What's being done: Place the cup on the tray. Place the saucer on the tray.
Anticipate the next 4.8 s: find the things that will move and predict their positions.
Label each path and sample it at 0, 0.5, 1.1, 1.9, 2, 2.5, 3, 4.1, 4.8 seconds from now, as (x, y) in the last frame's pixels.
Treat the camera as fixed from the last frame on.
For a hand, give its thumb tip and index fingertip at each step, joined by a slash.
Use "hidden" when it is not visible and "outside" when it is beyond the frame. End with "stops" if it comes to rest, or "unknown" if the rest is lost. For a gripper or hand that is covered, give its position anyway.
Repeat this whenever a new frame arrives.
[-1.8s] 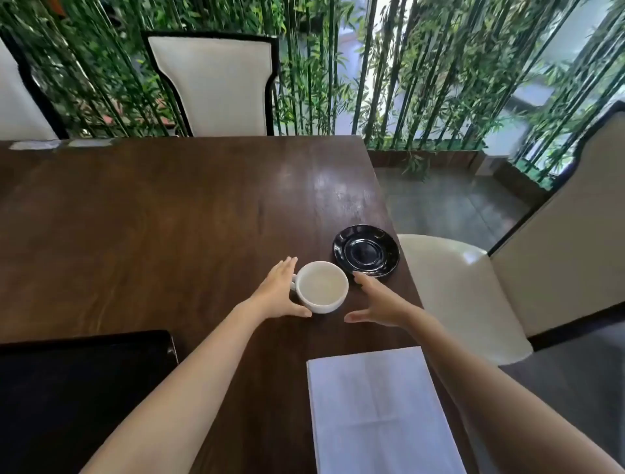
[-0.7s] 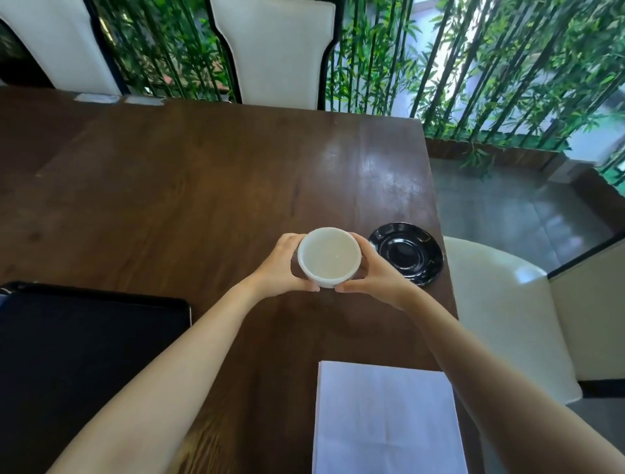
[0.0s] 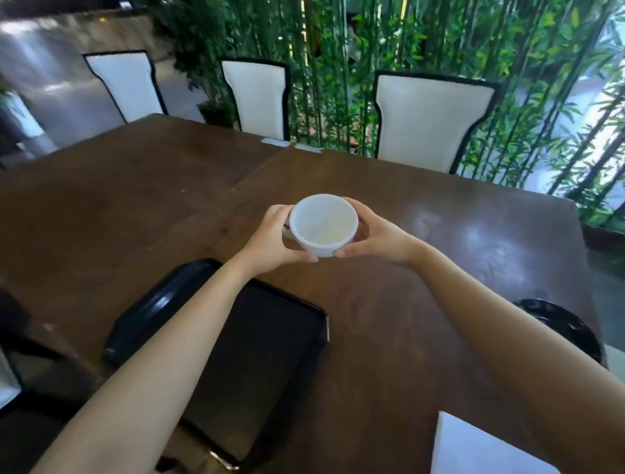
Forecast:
white cup: (323, 224) (213, 225) (218, 277) (224, 286) stops
black saucer: (560, 330) (560, 330) (560, 330) (560, 330) (560, 330) (560, 330) (560, 330) (560, 330) (540, 340)
left hand: (318, 256)/(305, 207) (208, 256)/(191, 214) (212, 299)/(198, 269) (216, 308)/(199, 276) (213, 308)/(198, 275) (195, 286)/(194, 260) (253, 231)/(256, 213) (534, 294)/(525, 276) (530, 321)/(534, 288)
right hand: (334, 256)/(330, 205) (220, 250)/(219, 207) (222, 296)/(218, 265) (229, 303)/(228, 271) (232, 300)/(234, 264) (240, 278)/(245, 250) (311, 233)/(319, 210) outside/(618, 303) (580, 346)/(585, 320)

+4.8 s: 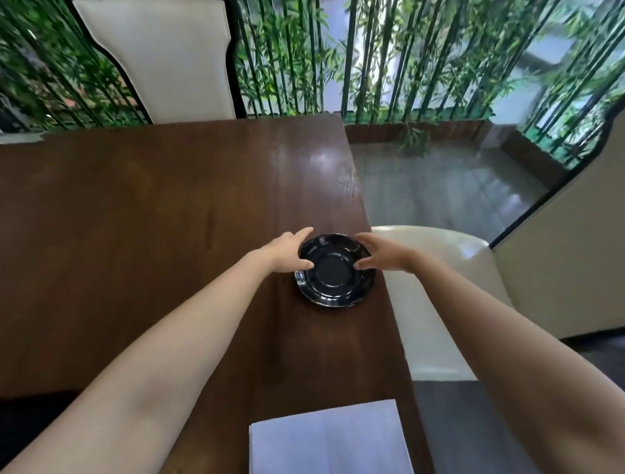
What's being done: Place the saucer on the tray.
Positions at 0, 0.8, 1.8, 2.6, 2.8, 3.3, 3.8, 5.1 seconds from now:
black saucer: (334, 270) (333, 270) (288, 239) outside outside outside outside outside
left hand: (312, 264)/(309, 226) (305, 273)/(305, 243) (243, 259)/(251, 223) outside outside outside outside outside
right hand: (354, 267)/(356, 236) (362, 276)/(357, 238) (327, 247)/(310, 201) outside outside outside outside (2, 441)/outside

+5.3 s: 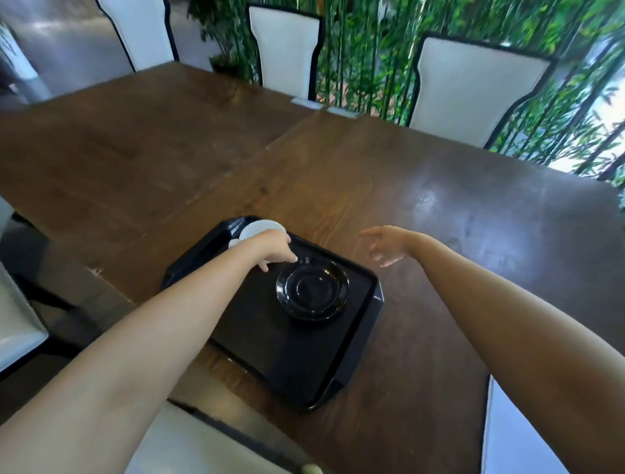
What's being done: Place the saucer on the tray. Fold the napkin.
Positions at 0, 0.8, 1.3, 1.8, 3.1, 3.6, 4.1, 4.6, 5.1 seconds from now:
white paper napkin: (516, 435) (516, 435) (516, 435) (516, 435) outside outside outside outside outside
left hand: (295, 256)/(288, 238) (518, 241)/(514, 213) (618, 326)/(616, 295) (548, 408)/(552, 383) (503, 346)/(507, 342) (521, 287)/(525, 283) (501, 327)/(503, 329) (488, 365)/(494, 366) (533, 325)/(530, 309)
right hand: (369, 252)/(362, 234) outside outside outside outside outside outside outside/(624, 425) (603, 363)/(602, 341)

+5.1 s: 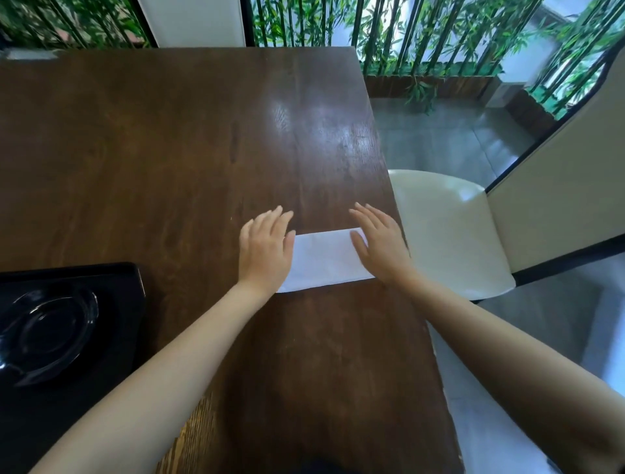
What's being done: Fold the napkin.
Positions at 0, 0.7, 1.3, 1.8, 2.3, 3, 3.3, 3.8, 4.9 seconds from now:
white paper napkin: (322, 260) (317, 260) (322, 260) (329, 259) (326, 246) (306, 161) (313, 187) (315, 153) (304, 261)
left hand: (289, 232)/(286, 215) (303, 253)/(290, 229) (300, 257)/(279, 231) (300, 256)/(279, 230) (316, 222)/(311, 198) (293, 111)/(293, 113) (286, 126)/(289, 113) (287, 117)/(293, 113) (289, 308)/(290, 301)
right hand: (355, 232)/(353, 211) (322, 251)/(323, 225) (346, 245)/(347, 220) (352, 233)/(354, 223) (347, 205)/(354, 208) (355, 110)/(367, 113) (342, 127)/(348, 134) (344, 114)/(344, 118) (333, 306)/(333, 300)

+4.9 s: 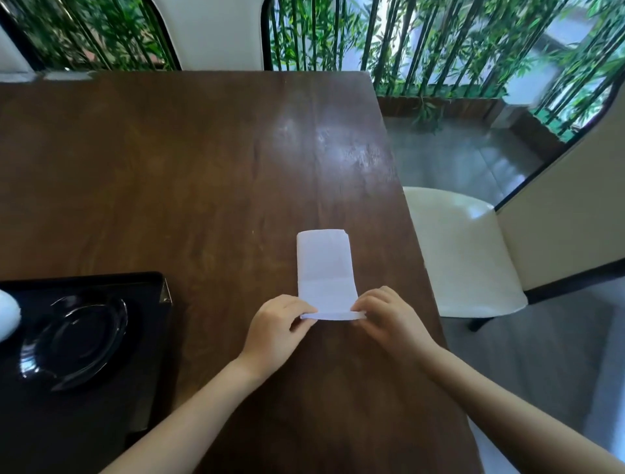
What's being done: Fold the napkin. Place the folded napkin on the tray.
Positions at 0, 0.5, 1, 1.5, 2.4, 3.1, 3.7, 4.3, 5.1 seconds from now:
white paper napkin: (326, 275) (325, 251) (325, 254) (324, 254) (323, 257) (329, 255) (322, 257) (326, 180) outside
left hand: (312, 320)/(313, 313) (306, 227)/(310, 222) (301, 229)/(305, 230) (293, 218)/(296, 215) (317, 248)/(313, 224) (319, 247)/(315, 223) (340, 232)/(324, 235) (308, 131)/(308, 153) outside
right hand: (355, 319)/(355, 313) (342, 227)/(342, 228) (344, 229)/(338, 228) (348, 219)/(343, 214) (325, 246)/(327, 223) (338, 254)/(341, 228) (342, 258)/(348, 233) (354, 178)/(340, 202) (18, 65)/(53, 133)

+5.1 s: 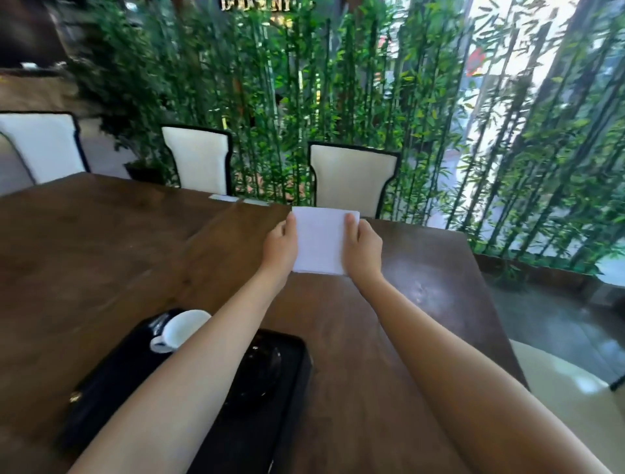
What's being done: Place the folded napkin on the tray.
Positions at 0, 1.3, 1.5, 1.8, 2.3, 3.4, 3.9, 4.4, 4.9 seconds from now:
white paper napkin: (321, 240) (157, 416) (162, 414) (161, 411) (158, 415) (157, 395) stops
left hand: (292, 212)/(299, 237) (153, 389)/(143, 414) (159, 387)/(155, 397) (161, 391)/(157, 382) (156, 398)/(155, 385) (213, 369)/(209, 352) (212, 359)/(211, 344) (170, 347)/(172, 336) (173, 340)/(164, 327)
right hand: (351, 215)/(352, 241) (185, 434)/(198, 421) (185, 436)/(203, 410) (171, 453)/(197, 406) (175, 449)/(194, 410) (269, 361)/(277, 339) (275, 356)/(279, 334) (203, 345)/(212, 306) (198, 349)/(205, 318)

